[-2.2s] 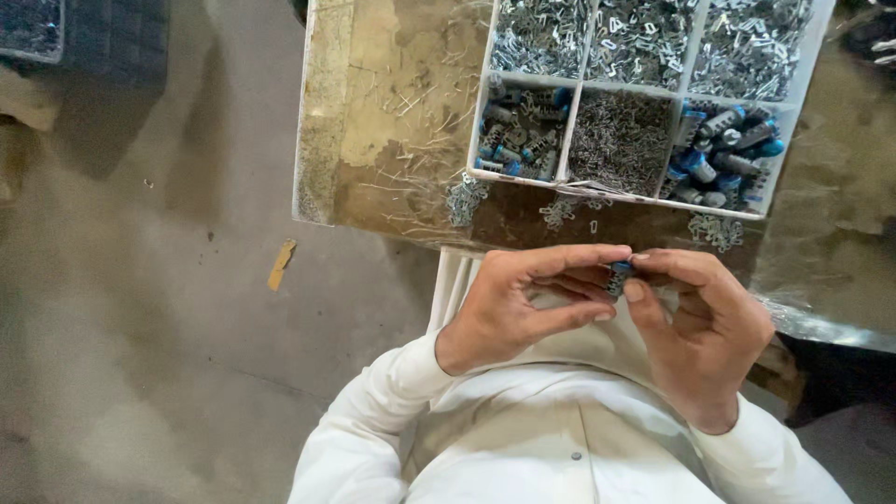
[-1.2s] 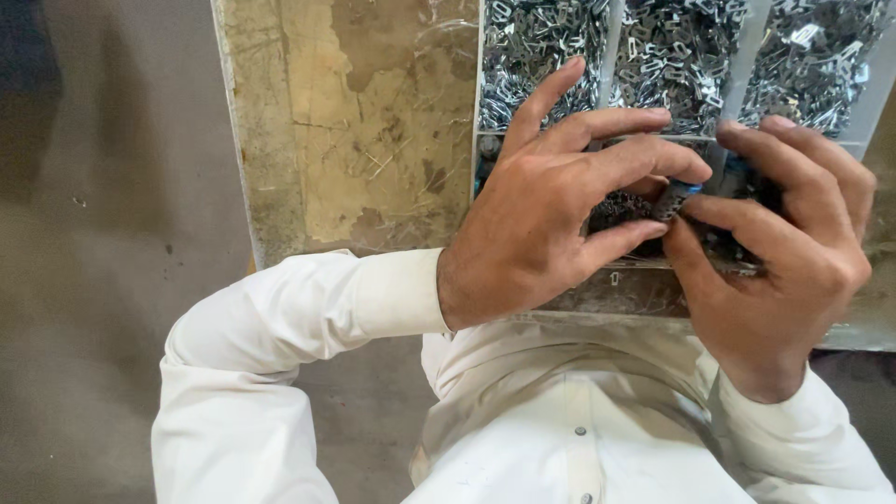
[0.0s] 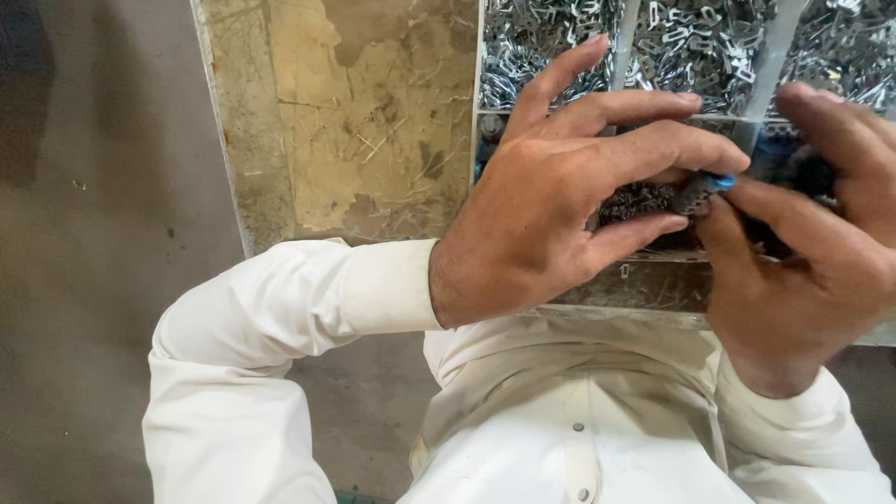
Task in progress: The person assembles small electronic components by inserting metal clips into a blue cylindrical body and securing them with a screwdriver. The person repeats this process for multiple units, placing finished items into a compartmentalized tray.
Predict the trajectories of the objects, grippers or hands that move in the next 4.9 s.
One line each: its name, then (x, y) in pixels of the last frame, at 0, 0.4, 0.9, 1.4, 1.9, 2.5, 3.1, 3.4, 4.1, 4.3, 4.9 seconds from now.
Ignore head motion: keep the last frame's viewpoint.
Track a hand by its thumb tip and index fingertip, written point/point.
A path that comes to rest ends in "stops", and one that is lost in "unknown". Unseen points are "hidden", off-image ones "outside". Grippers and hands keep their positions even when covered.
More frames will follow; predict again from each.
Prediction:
grey lock cylinder with blue cap: (700, 192) (695, 189) (699, 194) (699, 196) (696, 188) (703, 195) (703, 201) (698, 199) (697, 216) (700, 221) (704, 189)
left hand: (678, 235)/(729, 164) (670, 230)/(716, 158) (679, 236)/(720, 163) (677, 243)/(716, 166) (674, 232)/(717, 159) (678, 239)/(721, 163) (684, 248)/(728, 174) (680, 239)/(732, 173) (680, 256)/(727, 180) (684, 260)/(722, 180) (684, 230)/(731, 157)
right hand: (702, 206)/(727, 185) (717, 212)/(725, 194) (727, 209)/(732, 197) (724, 215)/(731, 203) (693, 225)/(715, 201) (718, 222)/(731, 210) (708, 228)/(728, 215) (723, 231)/(736, 219) (717, 224)/(748, 217) (725, 224)/(752, 215) (704, 217)/(731, 195)

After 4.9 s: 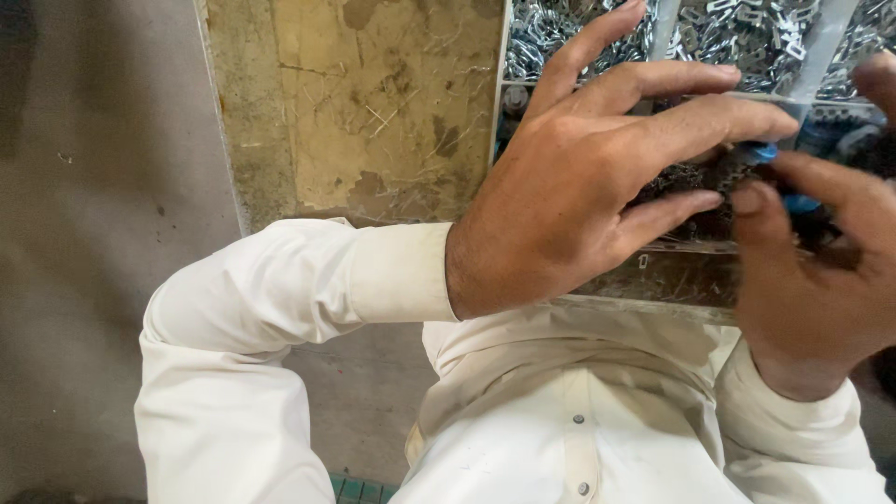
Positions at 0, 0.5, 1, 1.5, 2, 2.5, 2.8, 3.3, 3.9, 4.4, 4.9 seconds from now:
grey lock cylinder with blue cap: (741, 167) (731, 166) (735, 180) (733, 168) (743, 188) (704, 475) (645, 431) (655, 418) (602, 357) (610, 342) (632, 353)
black-headed keys on a ring: hidden hidden hidden hidden hidden hidden hidden outside (875, 241) stops
small metal clip: (643, 260) (643, 260) (643, 260) (643, 260) (643, 260) (643, 260) (643, 260) (643, 260) (643, 260) (620, 335) hidden
left hand: (719, 211)/(785, 129) (711, 207)/(777, 127) (713, 219)/(772, 133) (711, 212)/(775, 128) (721, 229)/(781, 149) outside/(710, 451) (650, 464)/(653, 408) (650, 448)/(660, 397) (602, 386)/(600, 329) (616, 379)/(610, 314) (626, 380)/(637, 327)
right hand: (733, 198)/(766, 174) (718, 209)/(748, 188) (761, 199)/(776, 195) (755, 191)/(781, 191) (793, 227)/(808, 200) outside outside outside (667, 331)/(684, 310) (639, 351)/(649, 346) (649, 351)/(665, 352)

